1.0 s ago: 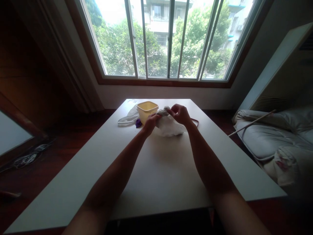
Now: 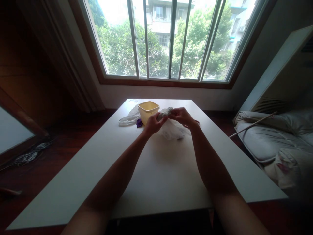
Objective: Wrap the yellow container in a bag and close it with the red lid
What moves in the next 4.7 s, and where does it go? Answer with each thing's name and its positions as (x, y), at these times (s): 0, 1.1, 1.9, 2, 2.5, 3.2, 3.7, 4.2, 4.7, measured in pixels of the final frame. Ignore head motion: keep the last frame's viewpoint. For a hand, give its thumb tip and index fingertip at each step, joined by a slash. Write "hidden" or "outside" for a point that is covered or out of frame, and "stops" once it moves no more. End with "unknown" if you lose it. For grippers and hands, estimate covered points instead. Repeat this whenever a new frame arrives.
filled white plastic bag: (173, 129) (171, 127) (169, 131) (170, 131) (168, 132) (167, 133) (167, 135) (171, 135) (176, 127)
left hand: (168, 117)/(165, 119) (150, 117)/(147, 120) (159, 116)/(156, 114) (162, 117)/(159, 112) (163, 117)/(163, 116) (159, 115)/(162, 112) (151, 115)/(152, 112) (151, 113)/(153, 110) (148, 111)/(150, 105)
right hand: (167, 116)/(168, 116) (189, 114)/(190, 114) (177, 112)/(179, 110) (174, 111)/(175, 110) (164, 109)/(162, 110) (160, 124)/(158, 116) (160, 122)/(166, 124) (164, 121)/(167, 124) (172, 114)/(178, 117)

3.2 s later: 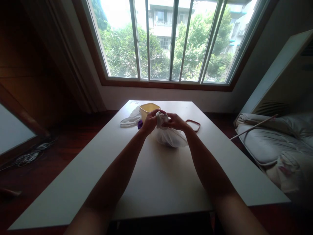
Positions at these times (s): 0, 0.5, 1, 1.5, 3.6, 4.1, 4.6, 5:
filled white plastic bag: (169, 134) (169, 136) (173, 136) (177, 129) hidden (196, 113) stops
yellow plastic container: (148, 112) (148, 112) (148, 112) (150, 116) (151, 112) (155, 114) (157, 114) (159, 115)
red-rimmed lid: (193, 125) (193, 125) (193, 125) (193, 125) (193, 125) (189, 124) (178, 124) (176, 123)
left hand: (162, 117)/(164, 114) (154, 117)/(154, 114) (153, 115)/(155, 112) (151, 113)/(152, 107) (153, 114)/(153, 114) (156, 113)/(156, 112) (157, 113)/(157, 112) (157, 115)/(158, 114)
right hand: (162, 126)/(160, 118) (162, 124)/(168, 126) (165, 123)/(169, 125) (173, 116)/(179, 119) unknown

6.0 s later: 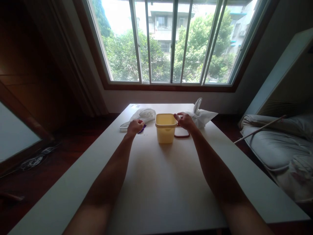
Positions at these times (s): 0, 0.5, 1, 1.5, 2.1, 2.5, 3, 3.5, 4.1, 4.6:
purple cloth: (142, 128) (142, 126) (146, 123) (154, 122) (161, 123) (164, 123) (165, 123) (163, 121) (165, 123) (168, 121)
left hand: (145, 122)/(144, 123) (143, 131)/(142, 130) (143, 115)/(143, 115) (155, 111)/(155, 110) (157, 112)/(157, 111) (156, 110)/(155, 112) (162, 122)/(161, 113) (159, 116)/(159, 116) (163, 115)/(161, 116) (164, 115)/(162, 116)
right hand: (174, 115)/(176, 114) (175, 113)/(176, 115) (172, 114)/(172, 115) (157, 123)/(157, 120) (167, 115)/(166, 117) (167, 112)/(167, 111) (169, 113)/(169, 109) (168, 114)/(170, 116) (170, 119)/(169, 119) (171, 118)/(170, 116)

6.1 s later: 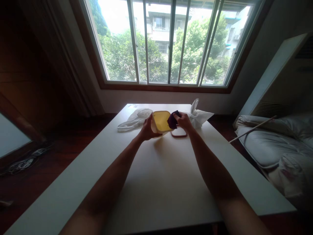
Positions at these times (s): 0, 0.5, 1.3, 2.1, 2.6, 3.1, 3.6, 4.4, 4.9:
yellow plastic container: (161, 123) (162, 129) (164, 131) stops
purple cloth: (173, 120) (171, 121) (160, 140) (160, 137) (161, 140) hidden hidden (163, 134) (160, 129)
left hand: (162, 135)/(152, 113) (161, 139)/(152, 120) (160, 140)/(157, 123) (160, 141)/(159, 125) (161, 141)/(159, 124) (162, 140)/(159, 125) (162, 140)/(158, 124) stops
right hand: (174, 114)/(174, 118) (173, 114)/(171, 115) (163, 143)/(158, 146) (160, 142)/(158, 139) (163, 143)/(162, 144) unknown

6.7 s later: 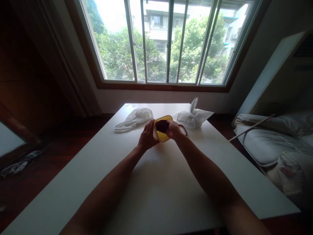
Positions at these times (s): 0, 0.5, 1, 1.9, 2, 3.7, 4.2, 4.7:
purple cloth: (162, 126) (162, 124) (162, 126) (161, 134) hidden hidden hidden (169, 125)
right hand: (163, 119)/(160, 120) (163, 120)/(161, 119) (163, 122)/(163, 120) (163, 140)/(159, 140) unknown

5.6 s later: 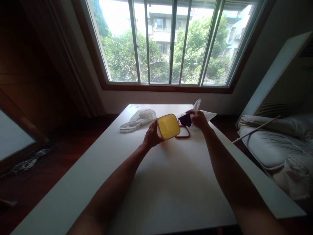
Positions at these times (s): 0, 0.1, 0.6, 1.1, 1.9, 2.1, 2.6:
yellow plastic container: (168, 127) (168, 125) (164, 121) (164, 122) (164, 126) stops
purple cloth: (185, 120) (186, 120) (183, 125) (183, 132) stops
left hand: (166, 137)/(159, 118) (165, 137)/(158, 117) (165, 134)/(153, 114) (164, 133)/(155, 114) (162, 129)/(160, 119) stops
right hand: (191, 115)/(186, 114) (192, 114)/(186, 113) (187, 121)/(183, 120) (179, 123)/(174, 115) (174, 127)/(172, 120) stops

